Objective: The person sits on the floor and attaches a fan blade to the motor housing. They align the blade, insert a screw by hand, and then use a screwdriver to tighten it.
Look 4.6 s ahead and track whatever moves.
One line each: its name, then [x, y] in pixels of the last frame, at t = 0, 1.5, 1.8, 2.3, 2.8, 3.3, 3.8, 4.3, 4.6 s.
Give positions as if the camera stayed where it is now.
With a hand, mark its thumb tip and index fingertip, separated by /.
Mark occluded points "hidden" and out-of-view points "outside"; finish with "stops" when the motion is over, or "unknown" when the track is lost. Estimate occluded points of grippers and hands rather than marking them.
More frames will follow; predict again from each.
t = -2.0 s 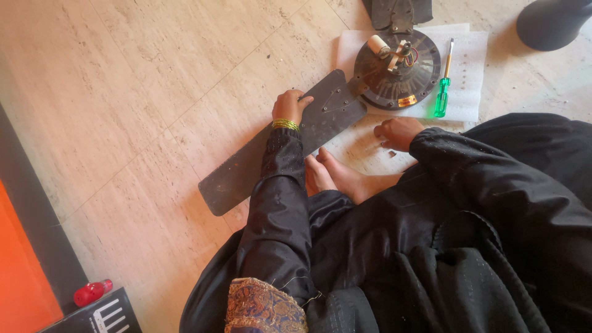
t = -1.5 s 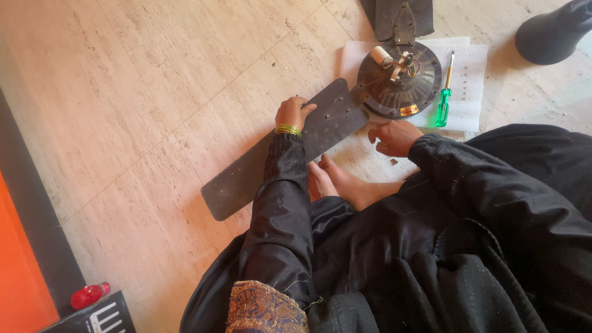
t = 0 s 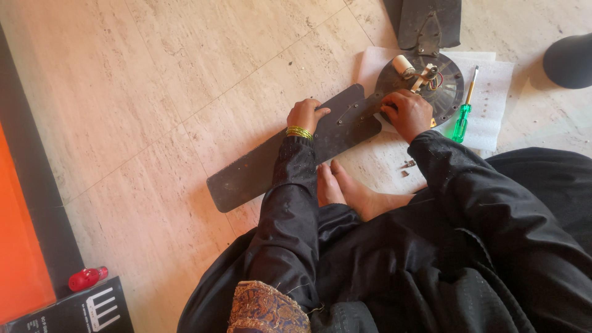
small metal screw: [382, 107] [378, 112] [378, 108] [380, 107] [380, 106] [382, 105] [383, 103] [384, 102] [385, 95]
right hand: [383, 107]/[386, 102] [383, 109]/[385, 106] [385, 106]/[383, 103] [386, 107]/[383, 102] [382, 106]/[390, 105] [376, 106]/[386, 105] [380, 107]/[387, 100] [389, 103]/[386, 97] [391, 96]/[387, 88]

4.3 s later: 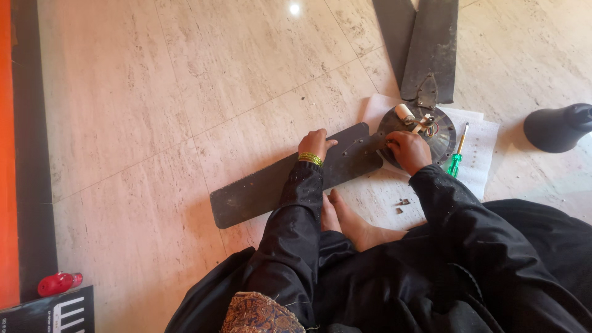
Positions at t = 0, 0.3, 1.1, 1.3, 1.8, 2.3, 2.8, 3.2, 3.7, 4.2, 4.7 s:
right hand: [390, 144]/[389, 139] [394, 138]/[391, 131] [391, 132]/[385, 134] [389, 133]/[386, 135] [390, 134]/[383, 136] [385, 134]/[386, 137] [386, 135]/[381, 137] [386, 136]/[383, 138] [386, 135]/[383, 138] [389, 131]/[382, 135] [384, 134]/[379, 136]

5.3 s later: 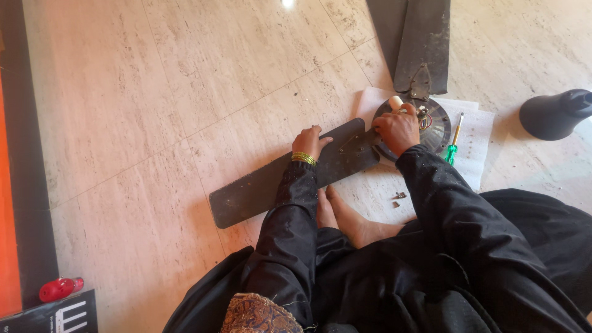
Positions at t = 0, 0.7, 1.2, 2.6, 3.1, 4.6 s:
left hand: [332, 140]/[318, 138] [332, 139]/[318, 137] [331, 136]/[322, 130] [217, 315]/[212, 302] [210, 300]/[201, 290] [263, 215]/[263, 212]
right hand: [379, 127]/[378, 128] [379, 127]/[377, 129] [380, 127]/[377, 131] [359, 202]/[359, 200] [370, 192]/[370, 189] [360, 199]/[358, 193]

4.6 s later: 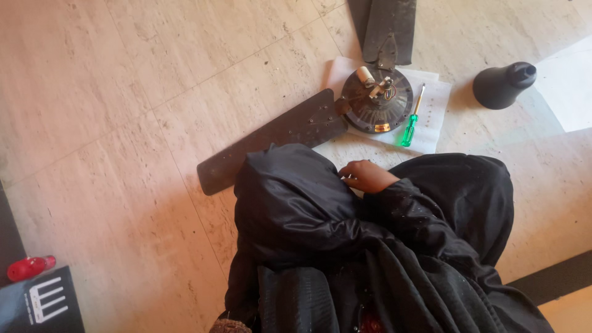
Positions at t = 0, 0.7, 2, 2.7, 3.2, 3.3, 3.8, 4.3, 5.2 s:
dark brown fan blade: [271, 140] [288, 141] [285, 146] stops
left hand: [246, 192]/[246, 189] [350, 135]/[351, 104] [348, 145]/[343, 127] stops
right hand: [342, 185]/[340, 179] [364, 126]/[361, 114] [366, 116]/[365, 117] [364, 117]/[366, 115] [359, 115]/[369, 117] [359, 116]/[369, 117] [366, 116]/[372, 116] stops

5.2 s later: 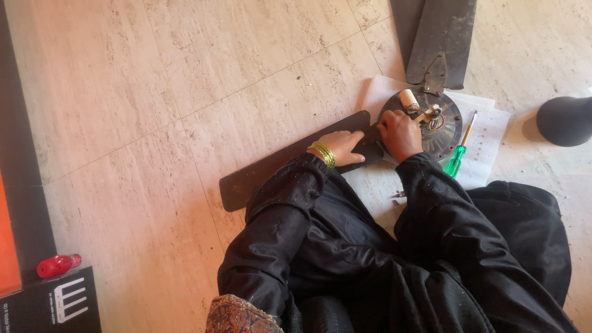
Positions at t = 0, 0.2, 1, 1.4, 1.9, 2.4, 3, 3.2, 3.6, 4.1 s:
left hand: [362, 159]/[358, 138] [362, 161]/[359, 136] [370, 144]/[359, 104] [370, 146]/[359, 108] [369, 144]/[357, 109] stops

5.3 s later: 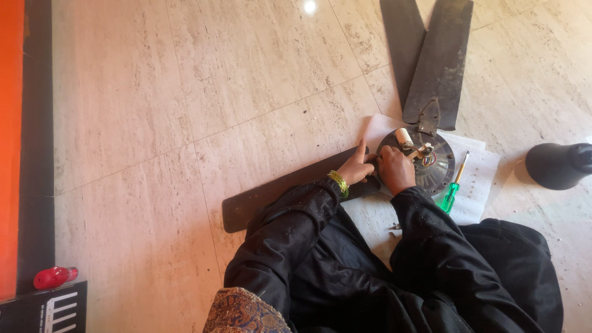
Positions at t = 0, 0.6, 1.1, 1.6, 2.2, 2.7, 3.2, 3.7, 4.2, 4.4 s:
dark brown fan blade: [299, 185] [296, 185] [295, 185] [296, 185] [295, 185] [294, 184] [295, 181] [294, 183] [300, 205] [300, 205]
left hand: [370, 168]/[358, 138] [369, 169]/[358, 135] [370, 168]/[359, 135] [373, 169]/[359, 136] [375, 171]/[360, 137] [377, 169]/[355, 137] [379, 169]/[355, 140] [378, 172]/[355, 141] [354, 160]/[345, 141] [391, 207]/[389, 198]
right hand: [378, 158]/[384, 157] [379, 161]/[382, 161] [377, 167]/[385, 166] [377, 168]/[380, 158] [374, 172]/[378, 160] [373, 174]/[377, 156] [376, 176]/[375, 152] [377, 179]/[377, 155] [412, 174]/[404, 166] [369, 216]/[363, 208]

